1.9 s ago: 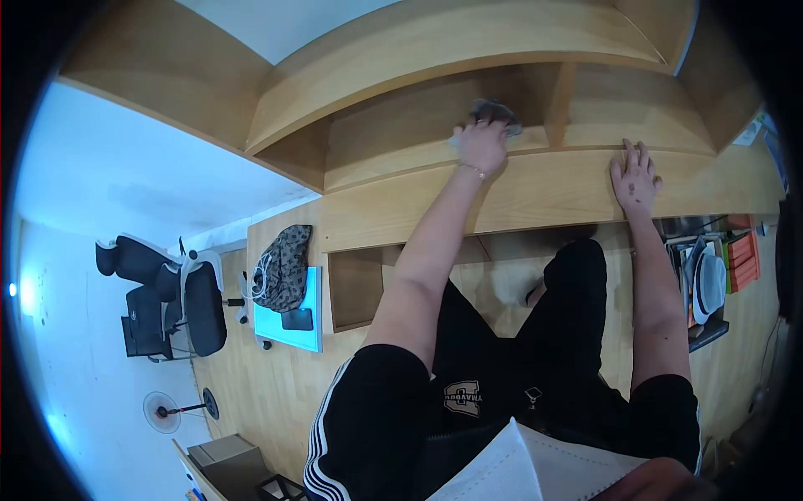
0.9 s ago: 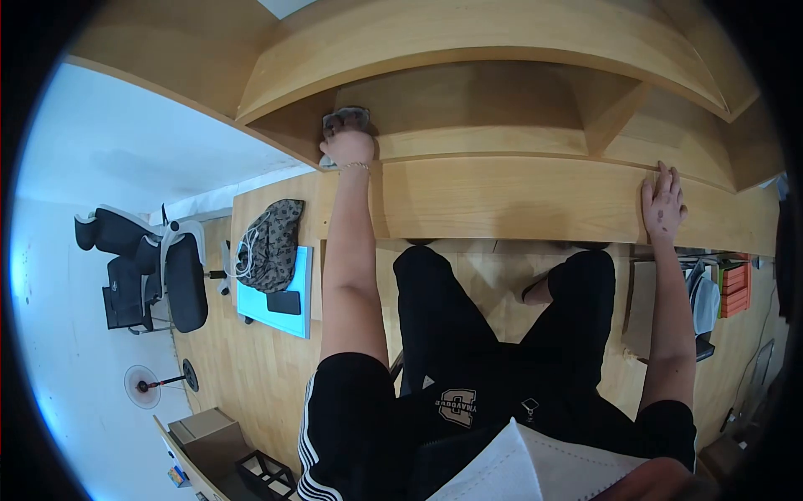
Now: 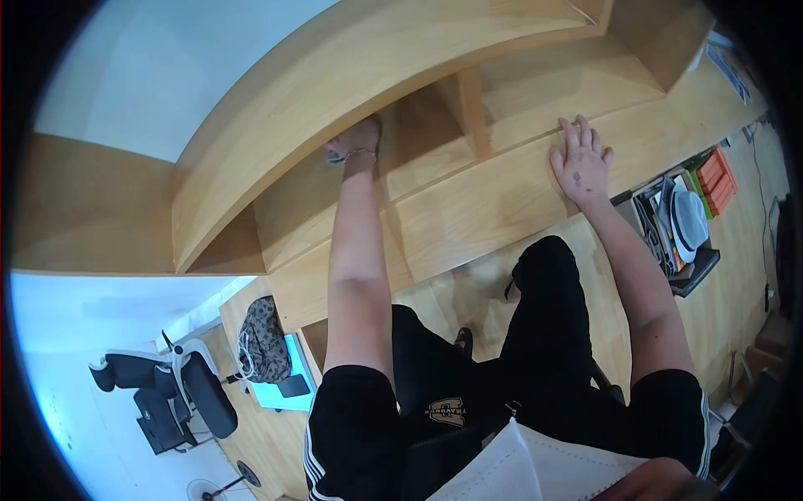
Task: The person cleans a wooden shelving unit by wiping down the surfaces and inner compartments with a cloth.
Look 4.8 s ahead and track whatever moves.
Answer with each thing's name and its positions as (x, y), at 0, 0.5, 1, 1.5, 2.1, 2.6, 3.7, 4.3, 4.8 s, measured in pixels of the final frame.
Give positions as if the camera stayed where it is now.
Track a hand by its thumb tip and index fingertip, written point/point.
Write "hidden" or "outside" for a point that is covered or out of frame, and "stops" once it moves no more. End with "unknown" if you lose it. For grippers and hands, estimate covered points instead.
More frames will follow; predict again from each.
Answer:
grey cleaning cloth: (336, 153) (418, 111) (466, 190) (436, 207) (326, 262) (285, 286) (418, 240) (427, 223) (546, 157)
left hand: (370, 106)/(343, 102) (448, 126)/(437, 105) (502, 210)/(489, 186) (458, 213)/(452, 196) (325, 261)/(321, 252) (289, 279)/(278, 274) (338, 261)/(321, 259) stops

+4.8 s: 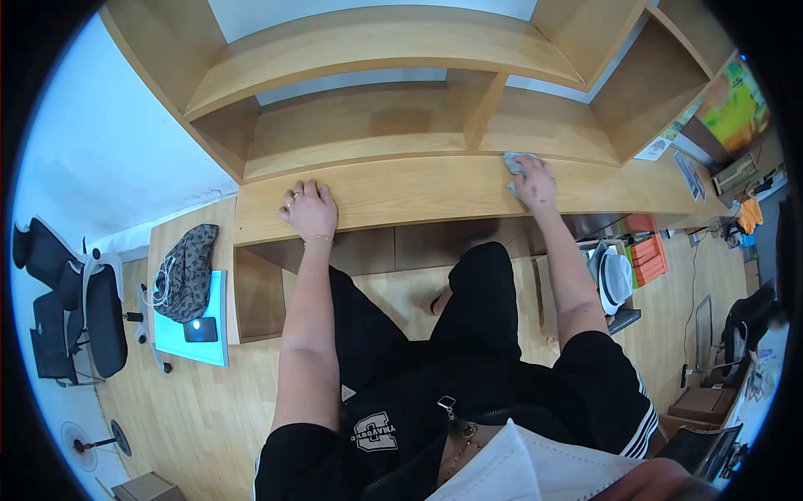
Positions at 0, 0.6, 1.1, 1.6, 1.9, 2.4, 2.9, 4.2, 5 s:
grey cleaning cloth: (518, 168) (490, 152) (501, 130) (509, 113) (528, 114) (591, 130) (589, 139) (544, 163) (614, 183)
right hand: (521, 175)/(519, 160) (490, 141)/(487, 127) (474, 114)/(476, 103) (479, 101)/(477, 90) (527, 106)/(524, 97) (589, 130)/(593, 122) (574, 139)/(582, 130) (554, 185)/(542, 168) (608, 193)/(612, 176)

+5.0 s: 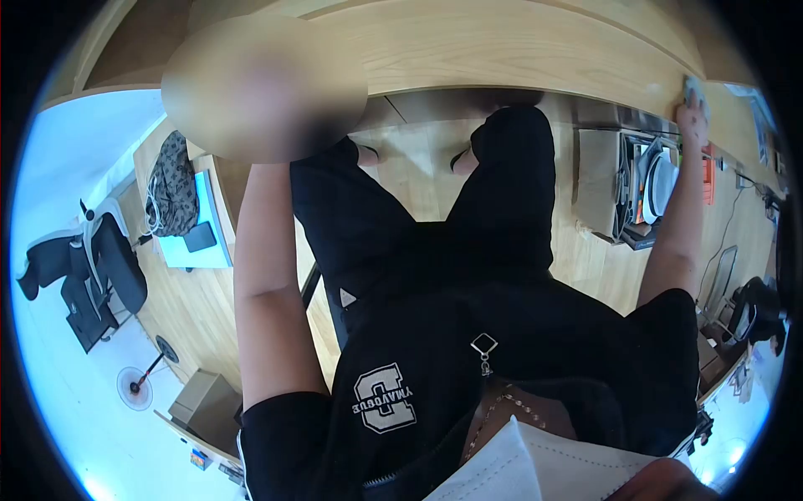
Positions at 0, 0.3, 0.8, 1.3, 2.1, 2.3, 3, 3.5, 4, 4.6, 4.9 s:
grey cleaning cloth: (694, 95) (627, 55) (502, 21) (591, 39) (385, 48) (386, 30) (195, 98) (185, 131) (179, 58) (202, 18) (201, 21)
left hand: (278, 61)/(263, 54) (276, 60)/(264, 56) (273, 62)/(244, 53) (292, 52)/(253, 41) (304, 48)/(267, 37) (429, 42)/(397, 7) (207, 95)/(198, 85) (192, 128)/(184, 125) (195, 59)/(174, 50) outside/(206, 1) outside
right hand: (685, 103)/(694, 85) (608, 73)/(616, 43) (519, 65)/(499, 22) (565, 56)/(579, 28) (554, 29)/(578, 6) (554, 29)/(577, 8) (557, 31)/(577, 13) stops

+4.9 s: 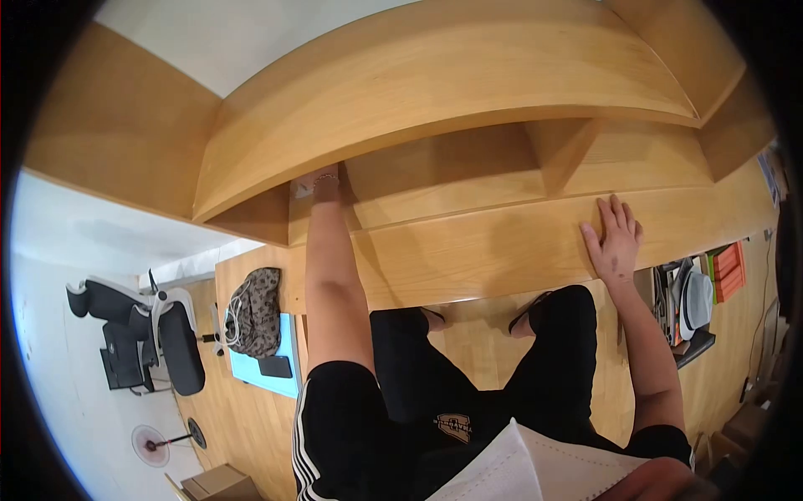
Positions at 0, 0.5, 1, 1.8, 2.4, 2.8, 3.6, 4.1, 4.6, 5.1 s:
grey cleaning cloth: (305, 187) (452, 134) (462, 164) (477, 186) (432, 237) (324, 249) (391, 262) (386, 267) (351, 302) (308, 302)
left hand: (333, 140)/(318, 128) (486, 112)/(474, 91) (482, 179)/(484, 159) (494, 197)/(488, 185) (444, 258)/(446, 239) (331, 266)/(327, 251) (415, 270)/(400, 253) (410, 288)/(394, 269) (371, 295)/(335, 313) (320, 293)/(292, 312)

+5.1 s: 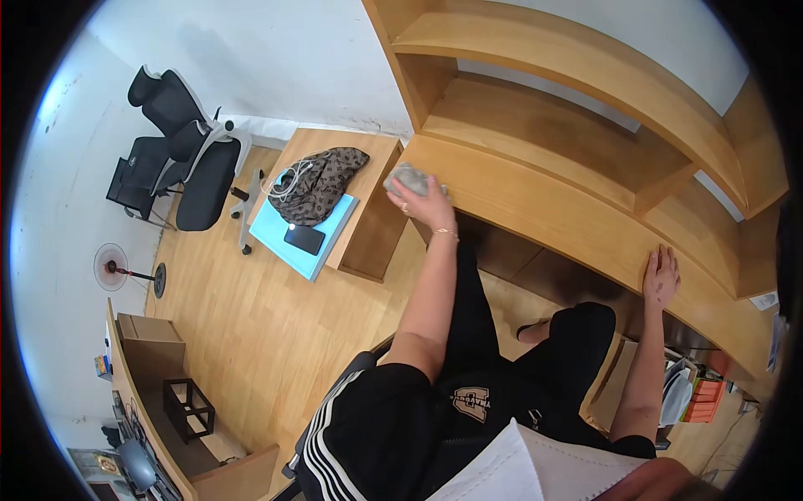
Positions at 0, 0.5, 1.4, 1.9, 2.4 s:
grey cleaning cloth: (409, 182) (389, 138) (453, 105) (429, 107) (405, 70)
left hand: (433, 176)/(393, 179) (404, 145)/(380, 127) (447, 127)/(455, 113) (431, 120)/(435, 106) (436, 73)/(438, 56)

